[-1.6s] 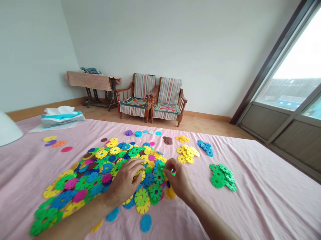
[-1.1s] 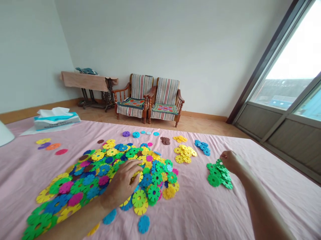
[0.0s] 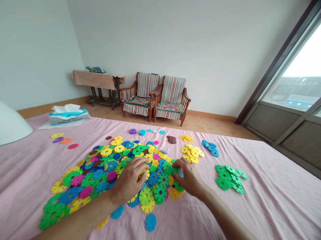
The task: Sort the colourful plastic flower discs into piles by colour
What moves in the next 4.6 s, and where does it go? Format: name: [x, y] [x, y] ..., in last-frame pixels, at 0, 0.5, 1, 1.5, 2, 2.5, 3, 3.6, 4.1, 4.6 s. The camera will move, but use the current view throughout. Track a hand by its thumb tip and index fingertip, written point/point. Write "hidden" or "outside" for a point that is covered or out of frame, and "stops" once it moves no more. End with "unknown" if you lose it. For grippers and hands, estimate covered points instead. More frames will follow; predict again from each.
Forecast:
green flower disc: [170, 171] [170, 171] [170, 171] [169, 173] [221, 166] hidden hidden hidden hidden hidden
large green flower disc: [160, 193] [160, 193] [160, 193] [160, 193] [160, 193] [160, 193] [160, 196] [174, 180] [219, 167] hidden
right hand: [176, 174]/[173, 169] [179, 168]/[176, 165] [169, 172]/[165, 163] [171, 170]/[172, 170] [224, 161]/[224, 164] [195, 165]/[192, 168] [162, 200]/[159, 198] [175, 178]/[174, 185] [222, 163]/[217, 167] [195, 160]/[192, 159]

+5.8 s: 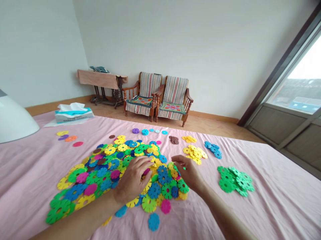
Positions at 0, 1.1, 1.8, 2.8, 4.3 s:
blue flower disc: [175, 191] [191, 151] hidden [218, 154] [218, 154]
left hand: [151, 170]/[156, 165] [149, 171]/[155, 166] [149, 170]/[155, 166] [149, 171]/[153, 170] [149, 170]/[154, 168]
right hand: [176, 162]/[171, 160] [194, 148]/[192, 151] unknown

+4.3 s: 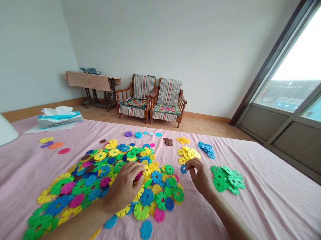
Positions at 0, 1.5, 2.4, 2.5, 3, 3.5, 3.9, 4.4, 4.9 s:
small blue flower disc: [184, 169] [198, 156] [205, 152] stops
blue flower disc: [156, 177] [156, 177] [156, 177] [156, 177] [156, 177] [156, 177] [156, 177] [163, 178] [196, 152]
right hand: [192, 170]/[187, 172] [199, 158]/[202, 161] [185, 172]/[185, 179] [180, 177]/[180, 184] [157, 201]/[152, 193] [149, 202]/[145, 202] [165, 179]/[164, 186] [167, 175]/[168, 178] [200, 153]/[199, 155]

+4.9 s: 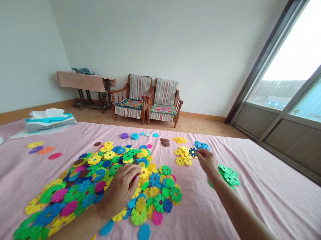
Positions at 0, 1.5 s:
blue flower disc: [193, 152] [203, 148]
right hand: [196, 153]/[196, 154] [158, 185]/[157, 178]

